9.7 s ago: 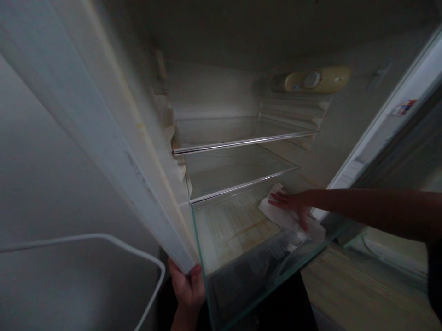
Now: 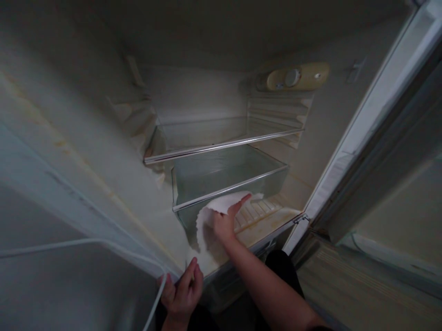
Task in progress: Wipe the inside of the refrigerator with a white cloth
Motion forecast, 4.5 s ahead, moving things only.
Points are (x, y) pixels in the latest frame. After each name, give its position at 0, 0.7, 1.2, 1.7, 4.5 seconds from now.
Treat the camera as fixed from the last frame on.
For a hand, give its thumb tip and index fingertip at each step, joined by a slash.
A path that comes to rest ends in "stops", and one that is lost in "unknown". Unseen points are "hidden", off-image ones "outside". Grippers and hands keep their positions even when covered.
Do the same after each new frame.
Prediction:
white cloth: (217, 213) (247, 203) (203, 233) (264, 226) (183, 251)
left hand: (192, 266)/(200, 267) (192, 268)/(201, 269) (193, 271)/(197, 271) (190, 270)/(197, 277) unknown
right hand: (216, 206)/(248, 197) (237, 184)/(246, 175) (190, 252)/(198, 225) (258, 218)/(259, 206) (168, 290)/(176, 232)

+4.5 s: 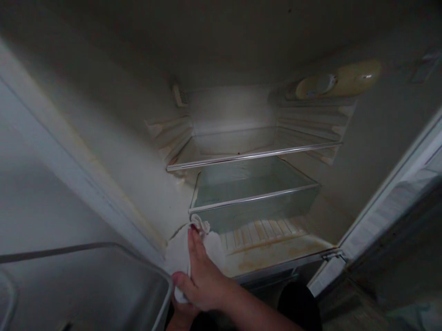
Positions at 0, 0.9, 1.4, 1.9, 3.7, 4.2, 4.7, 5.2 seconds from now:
white cloth: (190, 253) (219, 259) (224, 274) outside outside outside hidden hidden
right hand: (170, 286)/(188, 233) (202, 288)/(206, 259) (218, 307)/(222, 272) outside unknown

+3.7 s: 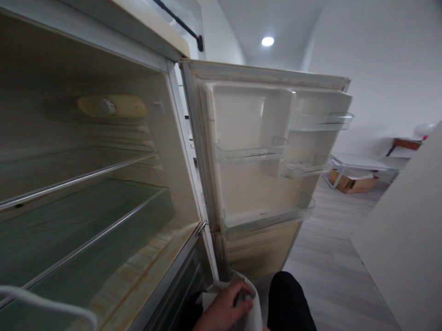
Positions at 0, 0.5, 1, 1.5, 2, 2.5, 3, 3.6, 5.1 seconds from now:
white cloth: (240, 303) (258, 293) (329, 119) (239, 173) (241, 167) (231, 164) (240, 159) (231, 160) (252, 156)
refrigerator door with clear racks: (264, 152) (264, 152) (264, 155) (287, 160) (290, 157) (283, 156) (281, 155) (277, 155) (278, 157)
left hand: (250, 303)/(253, 295) (260, 281)/(261, 266) (260, 228)/(248, 227) (254, 240)/(241, 241) (255, 240)/(242, 241) (256, 237)/(243, 237) (256, 236)/(243, 235) stops

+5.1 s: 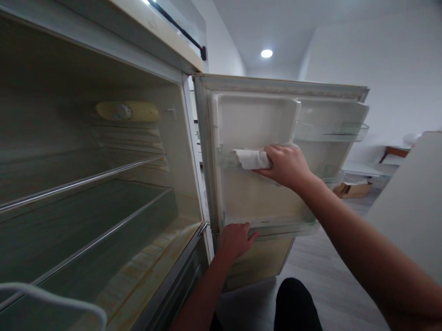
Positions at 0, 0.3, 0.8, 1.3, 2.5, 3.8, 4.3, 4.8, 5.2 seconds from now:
white cloth: (256, 159) (249, 159) (236, 163) (226, 155) (232, 89) (232, 121) (244, 135) (246, 141) (247, 121)
refrigerator door with clear racks: (278, 161) (277, 160) (281, 159) (282, 162) (281, 161) (280, 163) (281, 162) (284, 164) (293, 166)
left hand: (258, 233)/(246, 233) (258, 233)/(247, 233) (258, 235)/(246, 235) (257, 236)/(245, 236) (257, 236)/(246, 235) (258, 235)/(247, 234) (258, 239)/(247, 236) (255, 237)/(245, 238) (253, 242)/(241, 243)
right hand: (255, 167)/(266, 159) (237, 160)/(236, 155) (249, 169)/(240, 140) (224, 158)/(219, 143) (242, 129)/(237, 113) (237, 138)/(234, 131) (246, 155)/(247, 147) (251, 154)/(248, 150) (253, 130)/(247, 110)

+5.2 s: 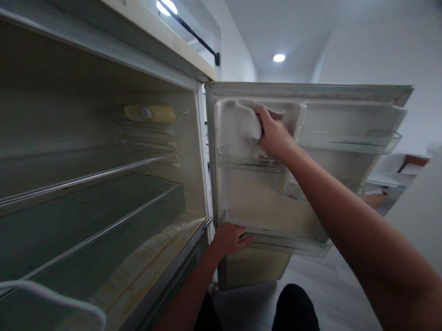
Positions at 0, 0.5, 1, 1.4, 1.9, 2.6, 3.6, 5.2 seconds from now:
white cloth: (252, 125) (312, 111) (322, 119) (319, 131) (325, 128) (332, 123) (309, 139) (306, 140)
refrigerator door with clear racks: (296, 169) (292, 175) (280, 168) (280, 168) (273, 165) (273, 164) (278, 168) (271, 165)
right hand: (256, 134)/(252, 115) (335, 118)/(329, 121) (327, 126)/(335, 117) (311, 135)/(311, 135) unknown

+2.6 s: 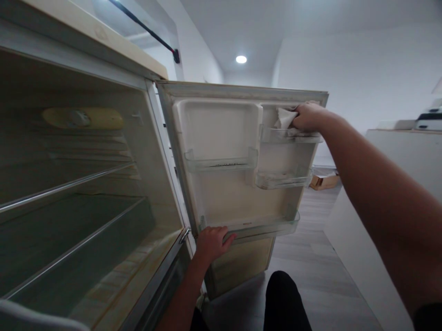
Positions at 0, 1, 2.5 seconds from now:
white cloth: (289, 121) (270, 138) (268, 138)
right hand: (289, 125)/(291, 119) (265, 157)/(270, 142) (261, 148)/(268, 142)

